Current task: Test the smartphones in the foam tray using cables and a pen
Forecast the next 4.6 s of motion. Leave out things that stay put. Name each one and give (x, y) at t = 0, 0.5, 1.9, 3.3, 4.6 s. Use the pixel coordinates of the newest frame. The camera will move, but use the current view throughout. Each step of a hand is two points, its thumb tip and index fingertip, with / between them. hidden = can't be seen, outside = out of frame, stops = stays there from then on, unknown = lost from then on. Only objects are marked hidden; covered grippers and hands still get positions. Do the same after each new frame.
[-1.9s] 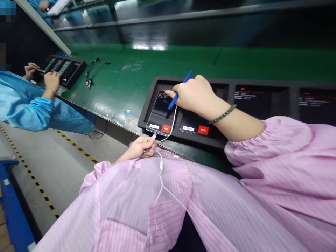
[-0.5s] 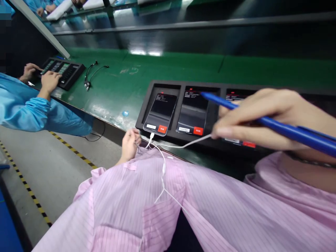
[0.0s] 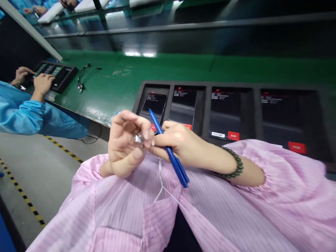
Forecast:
blue pen: (169, 149) (214, 98) (238, 72) hidden hidden
white multi-plug charging cable: (140, 139) (166, 138) (159, 134) (172, 147) (168, 145)
white earphone cable: (160, 167) (164, 163) (176, 163) hidden hidden
black smartphone: (183, 107) (183, 109) (189, 104) (187, 116) (187, 116)
left hand: (151, 150)/(145, 126) (173, 141)/(168, 141) (165, 132)/(168, 138) (181, 146)/(174, 156) (178, 133)/(175, 145)
right hand: (145, 148)/(155, 153) (188, 101)/(191, 107) (196, 78)/(204, 85) unknown

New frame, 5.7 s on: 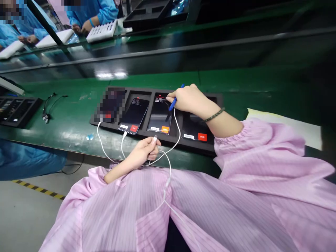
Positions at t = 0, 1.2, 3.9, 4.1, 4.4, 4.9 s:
blue pen: (176, 99) (188, 99) (236, 128) (241, 122) (242, 123) (249, 124)
white multi-plug charging cable: (142, 162) (145, 154) (138, 163) stops
white earphone cable: (169, 178) (171, 173) (187, 170) (188, 169) (189, 166) (182, 163)
black smartphone: (161, 114) (162, 120) (170, 113) stops
black foam tray: (149, 115) (149, 115) (152, 112) (155, 110) stops
left hand: (162, 139)/(158, 146) (155, 142)/(152, 152) (90, 121)/(94, 119) (94, 123)/(96, 124) (96, 123)/(97, 124) (111, 132)/(105, 128)
right hand: (168, 98)/(169, 103) (167, 99)/(177, 106) (207, 133)/(226, 142) (212, 129)/(216, 128) (211, 129)/(218, 125) (224, 146)/(230, 155)

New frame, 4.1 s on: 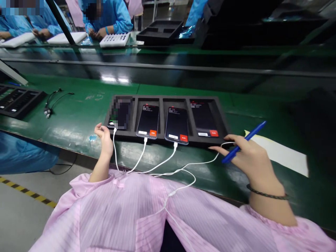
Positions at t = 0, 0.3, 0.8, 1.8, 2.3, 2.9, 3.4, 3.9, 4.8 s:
blue pen: (244, 142) (243, 142) (254, 145) (168, 156) (164, 156) (161, 156) (168, 154) (199, 154) (215, 103)
white multi-plug charging cable: (142, 172) (142, 172) (142, 172) (130, 168) (127, 168) (128, 170) (133, 168) (152, 169) (162, 167)
white earphone cable: (189, 182) (189, 178) (186, 175) (157, 182) (153, 180) (151, 181) (150, 182) (166, 178) (173, 175)
left hand: (99, 124)/(100, 124) (101, 124)/(102, 125) (116, 135)/(109, 130) (119, 134)/(117, 141) (117, 132)/(116, 138) (117, 133)/(114, 140) (125, 140)/(129, 142) (148, 139)/(141, 144) (159, 153)/(152, 161)
right hand: (215, 145)/(219, 145) (213, 144)/(220, 142) (230, 163)/(233, 172) (156, 150)/(163, 161) (150, 150)/(157, 161) (147, 149)/(154, 159) (154, 147)/(161, 158) (181, 145)/(186, 156) (200, 101)/(204, 106)

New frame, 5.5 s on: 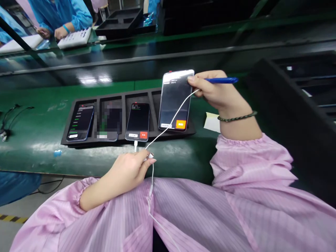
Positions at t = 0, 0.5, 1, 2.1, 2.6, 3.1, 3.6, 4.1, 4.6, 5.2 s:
blue pen: (218, 80) (215, 102) (251, 108) (186, 98) (185, 98) (191, 100) (208, 107) (307, 121) (296, 122) (290, 121)
white multi-plug charging cable: (142, 154) (159, 152) (178, 154) (173, 148) (169, 167) (168, 158) (130, 185) (145, 175) (148, 175) (148, 174)
white earphone cable: (152, 175) (157, 181) (181, 183) (192, 191) (188, 187) (186, 181) (179, 181) (184, 180) stops
black smartphone: (175, 100) (171, 120) (171, 120) (170, 121) (170, 118) (173, 122) stops
left hand: (151, 159)/(146, 166) (165, 153)/(160, 159) (191, 151)/(178, 162) (191, 133)/(181, 153) (190, 131)/(177, 150) (173, 161)/(172, 147) (104, 140)/(94, 140) (139, 144)/(134, 154) stops
right hand: (184, 79)/(196, 94) (184, 105)/(209, 113) (215, 121)/(249, 119) (173, 97)/(171, 102) (174, 97)/(172, 101) (179, 96)/(177, 102) (200, 101)/(194, 109) outside/(294, 116) outside/(278, 119) outside/(267, 119)

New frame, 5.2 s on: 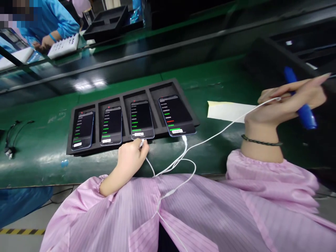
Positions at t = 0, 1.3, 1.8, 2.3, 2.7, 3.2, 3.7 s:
blue pen: (300, 98) (215, 110) (203, 112) stops
white multi-plug charging cable: (159, 174) (176, 166) (185, 140) stops
left hand: (143, 142)/(140, 153) (175, 148)/(181, 147) (188, 143)/(184, 150) (189, 143)/(182, 150) (189, 145)/(182, 148) (189, 147)/(181, 147) (192, 144)/(181, 147)
right hand: outside/(274, 100) (195, 109)/(193, 110) (186, 110)/(181, 110) stops

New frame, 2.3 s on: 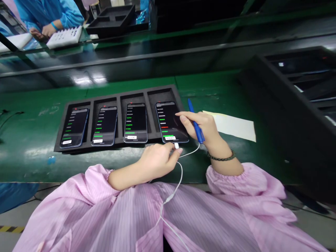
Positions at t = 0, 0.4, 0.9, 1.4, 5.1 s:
blue pen: (196, 121) (196, 122) (196, 121) (197, 122) (86, 148)
white multi-plug charging cable: (176, 148) (177, 148) (177, 148) (177, 148) (133, 159)
white earphone cable: (181, 178) (181, 179) (181, 178) (181, 178) (61, 211)
left hand: (180, 150)/(173, 156) (180, 152)/(173, 154) (180, 153)/(172, 153) (183, 152)/(172, 153) outside
right hand: (180, 117)/(175, 117) (180, 117)/(175, 117) (180, 117)/(175, 117) (180, 117)/(175, 118) (79, 155)/(77, 148)

